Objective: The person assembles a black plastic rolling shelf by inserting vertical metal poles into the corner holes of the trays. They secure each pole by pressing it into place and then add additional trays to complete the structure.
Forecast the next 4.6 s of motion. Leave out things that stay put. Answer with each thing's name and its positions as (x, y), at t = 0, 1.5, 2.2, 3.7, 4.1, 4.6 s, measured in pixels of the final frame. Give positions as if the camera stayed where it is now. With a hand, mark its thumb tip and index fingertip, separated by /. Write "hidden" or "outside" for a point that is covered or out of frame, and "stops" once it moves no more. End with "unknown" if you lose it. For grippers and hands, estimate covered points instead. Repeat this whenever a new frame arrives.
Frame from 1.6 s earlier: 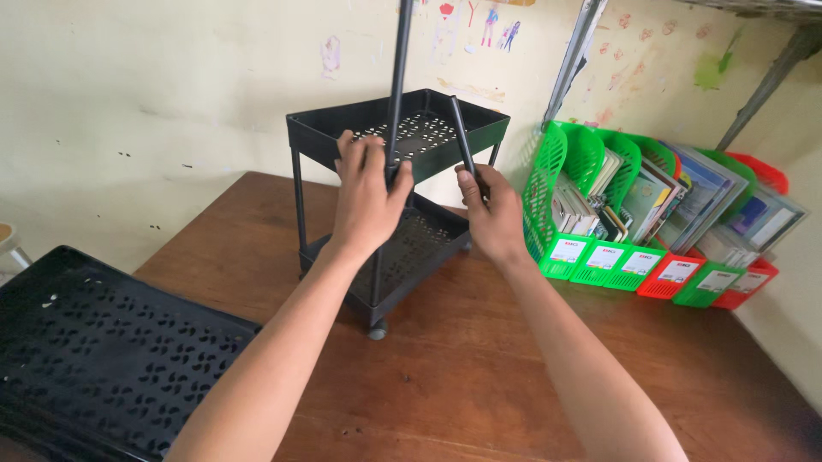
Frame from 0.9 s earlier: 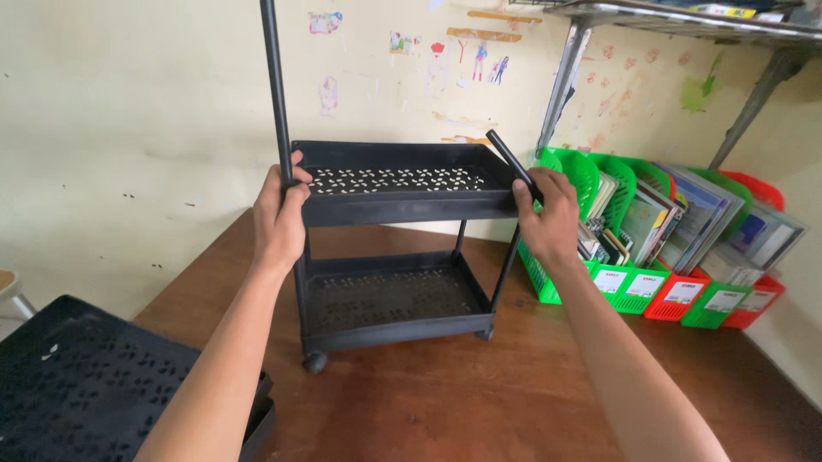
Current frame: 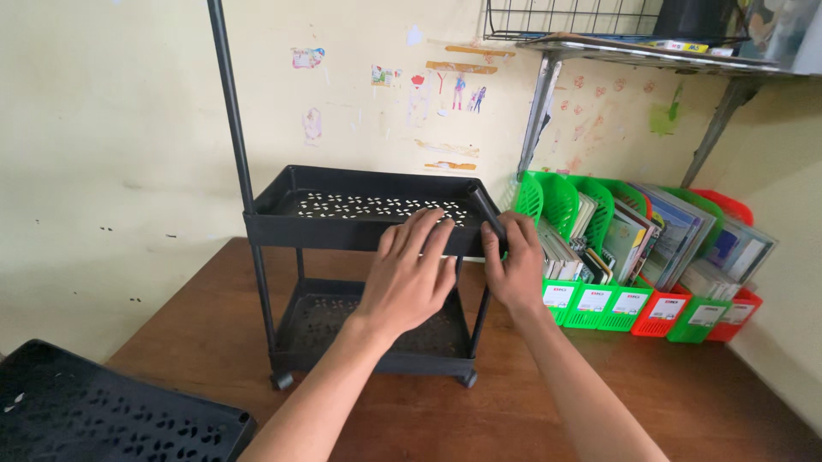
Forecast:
black plastic rolling shelf cart: (372, 269) (381, 286) (376, 285) (390, 276) (390, 278) (384, 280)
black metal pole: (495, 222) (466, 248) (435, 216) (401, 105) (398, 108) (399, 125)
left hand: (449, 257)/(444, 222) (311, 226)/(320, 233) (375, 242)/(362, 257) (394, 257)/(390, 246) stops
right hand: (486, 227)/(494, 220) (452, 246)/(456, 252) (414, 229)/(409, 233) (406, 87)/(398, 150) (396, 94)/(396, 156) (389, 101)/(384, 166)

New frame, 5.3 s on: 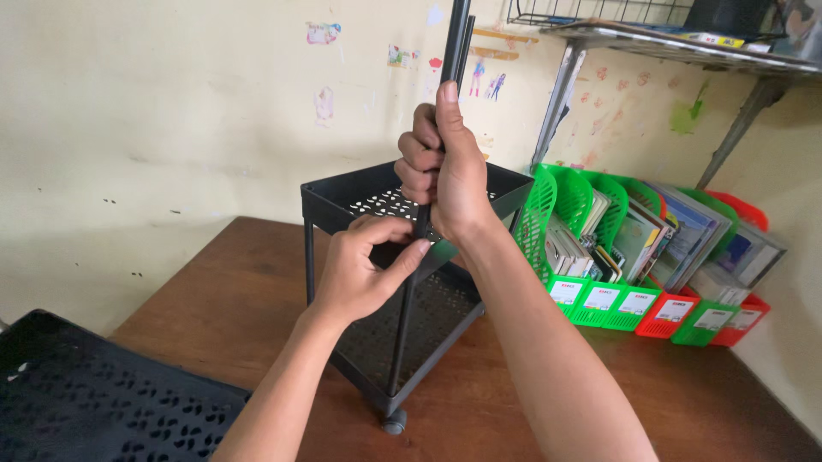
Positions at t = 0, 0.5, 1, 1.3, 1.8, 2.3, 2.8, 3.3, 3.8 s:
black plastic rolling shelf cart: (408, 276) (401, 272) (425, 265) (424, 261) (418, 262) (414, 263) (419, 262) (411, 258) (403, 254)
left hand: (424, 250)/(416, 237) (432, 242)/(420, 235) (428, 231)/(418, 236) (422, 238)/(417, 240) (412, 243)/(407, 252) (375, 218)/(373, 234) (379, 209)/(376, 225) stops
right hand: (457, 84)/(441, 147) outside/(467, 71) (445, 11)/(446, 66) (431, 12)/(452, 69) outside outside outside outside (446, 96)/(422, 155)

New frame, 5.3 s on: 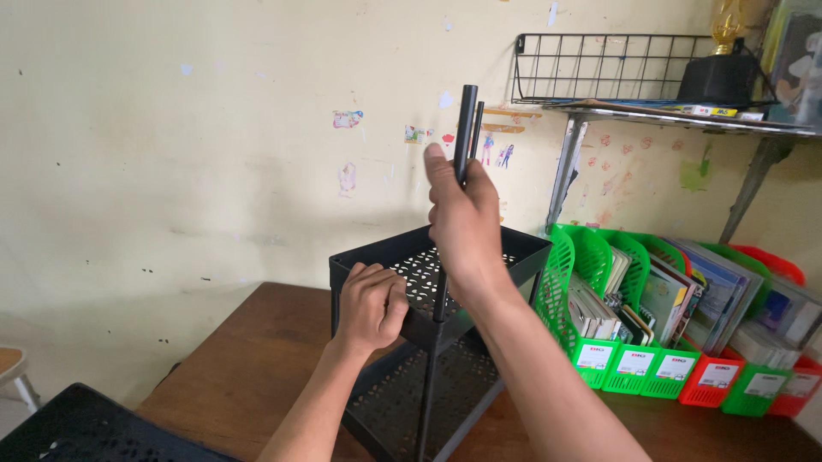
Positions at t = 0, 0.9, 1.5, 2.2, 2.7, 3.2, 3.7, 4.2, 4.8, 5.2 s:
black plastic rolling shelf cart: (430, 336) (431, 339) (429, 335) (431, 331) (426, 338) (457, 334) (439, 334) (441, 339) (442, 329) (436, 338)
black metal pole: (453, 208) (463, 208) (456, 203) (465, 188) (546, 174) stops
left hand: (401, 290)/(394, 301) (402, 289)/(399, 299) (400, 291)/(393, 304) (402, 292)/(393, 306) (423, 317)/(406, 280) (409, 305)/(404, 312) (339, 280)/(347, 271) (444, 312)/(440, 272) (516, 340)/(482, 339) (386, 305)/(405, 303)
right hand: (438, 155)/(444, 190) (437, 161)/(468, 195) (473, 50)/(481, 106) (471, 48)/(491, 99) (499, 233)/(503, 231) (567, 293)/(564, 280) (585, 317)/(579, 313) (581, 316)/(575, 313) (581, 278)/(581, 264) (538, 304)/(516, 303)

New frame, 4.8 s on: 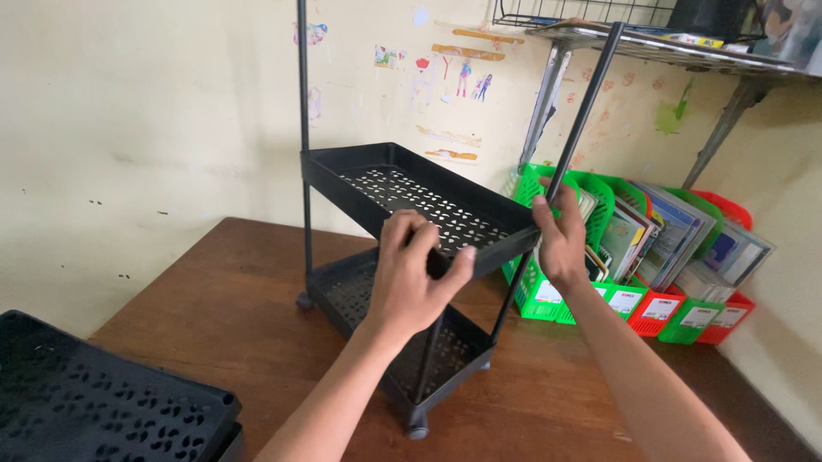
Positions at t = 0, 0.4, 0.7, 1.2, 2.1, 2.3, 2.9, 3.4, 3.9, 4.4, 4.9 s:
black plastic rolling shelf cart: (405, 257) (398, 265) (394, 262) (355, 257) (393, 248) (396, 248) (392, 250) (398, 252) stops
left hand: (470, 253)/(436, 254) (337, 218)/(359, 218) (354, 227)/(351, 203) (419, 263)/(406, 241) (291, 184)/(301, 169) (283, 179)/(298, 161) (286, 205)/(271, 176) (150, 346)/(140, 310) outside outside outside
right hand: (541, 199)/(543, 186) (495, 220)/(474, 221) (475, 229)/(461, 226) (432, 231)/(418, 219) (513, 212)/(510, 204) (524, 218)/(522, 213) (515, 215)/(515, 203) (307, 292)/(294, 276) (50, 442)/(36, 430) outside outside

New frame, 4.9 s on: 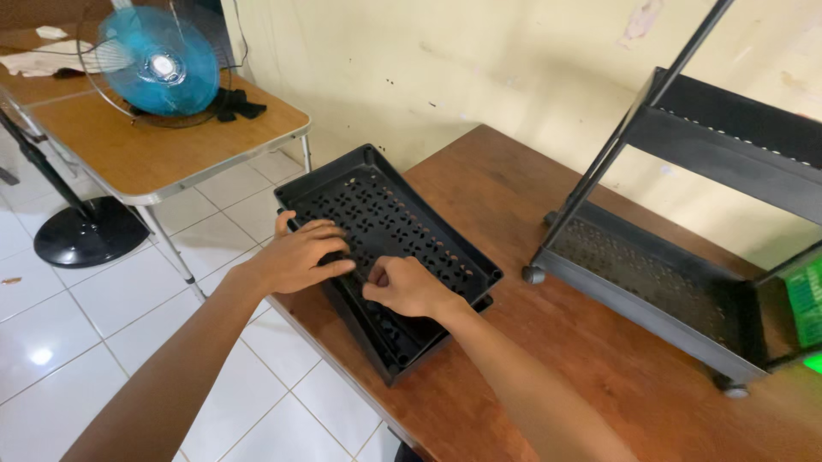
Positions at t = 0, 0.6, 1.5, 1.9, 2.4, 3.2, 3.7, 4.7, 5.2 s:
black plastic rolling shelf cart: (694, 225) (694, 225) (694, 225) (694, 225) (694, 225) (694, 225) (728, 221) outside (785, 224)
black metal pole: (356, 280) (535, 225) (753, 301) outside outside outside outside outside outside
left hand: (346, 267)/(344, 251) (482, 218)/(474, 199) (657, 266)/(664, 251) (674, 308)/(669, 293) (758, 343)/(756, 320) (774, 161)/(795, 149) (724, 138)/(744, 126) outside outside
right hand: (363, 291)/(373, 283) (608, 241)/(604, 238) outside outside outside/(818, 281) outside outside outside outside

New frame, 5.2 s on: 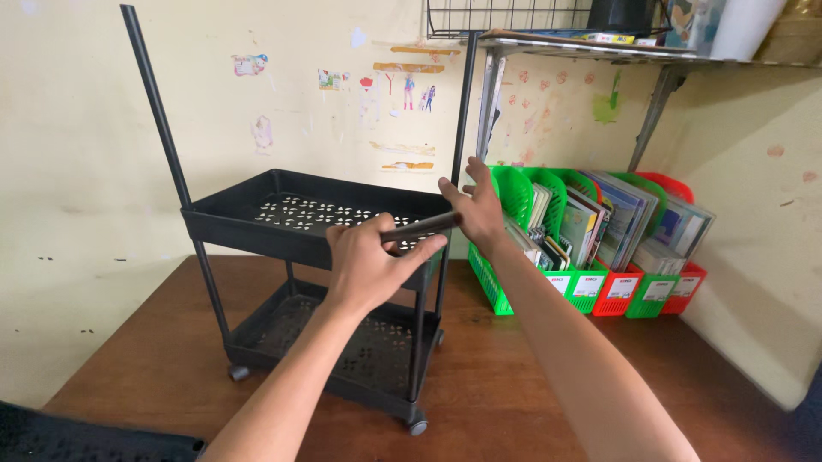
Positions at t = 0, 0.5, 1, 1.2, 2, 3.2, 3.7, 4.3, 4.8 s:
black plastic rolling shelf cart: (331, 276) (334, 281) (317, 288) (318, 287) (322, 274) (333, 274) (325, 280) (311, 294) (311, 294)
black metal pole: (405, 231) (255, 227) (184, 223) (189, 219) (276, 251) (140, 227) (74, 199) (378, 153) (417, 146)
left hand: (441, 247)/(393, 261) (301, 204)/(293, 246) (252, 198)/(269, 224) (248, 195)/(265, 221) (293, 211)/(274, 238) (207, 192)/(212, 211) (56, 202)/(97, 187) (378, 156)/(390, 136) (431, 180)/(424, 142)
right hand: (442, 183)/(473, 160) (418, 218)/(414, 212) (380, 229)/(379, 220) (374, 235)/(382, 226) (350, 267)/(343, 222) (441, 247)/(445, 232) (432, 249)/(436, 234) (448, 220)/(439, 209) (417, 108)/(401, 95)

